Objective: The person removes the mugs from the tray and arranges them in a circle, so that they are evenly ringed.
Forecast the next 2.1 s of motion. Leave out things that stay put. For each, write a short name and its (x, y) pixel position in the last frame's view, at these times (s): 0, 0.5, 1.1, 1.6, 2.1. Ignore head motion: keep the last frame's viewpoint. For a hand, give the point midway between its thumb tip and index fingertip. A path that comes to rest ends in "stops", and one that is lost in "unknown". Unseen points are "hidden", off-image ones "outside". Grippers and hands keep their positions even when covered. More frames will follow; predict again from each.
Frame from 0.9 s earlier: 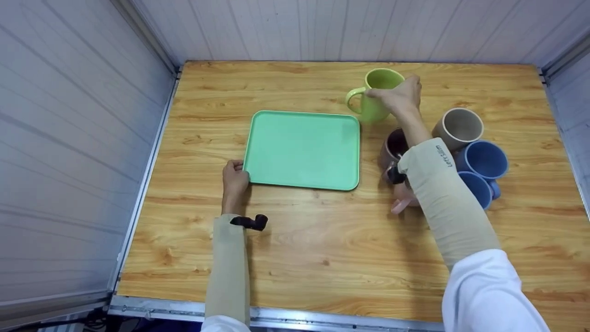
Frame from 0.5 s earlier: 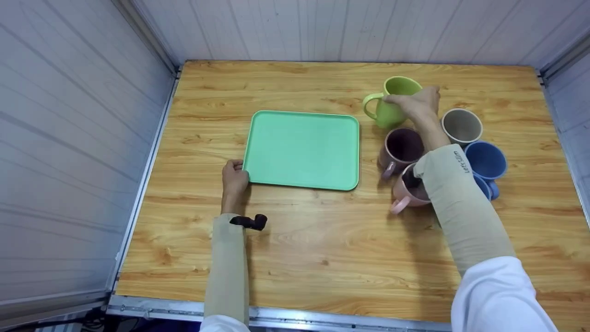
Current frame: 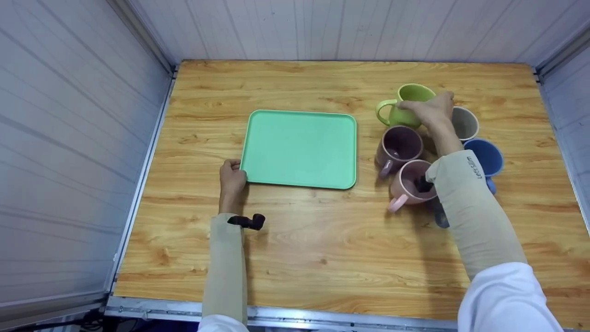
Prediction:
right hand: (414, 96) (412, 102) (409, 108) (406, 107) (410, 105)

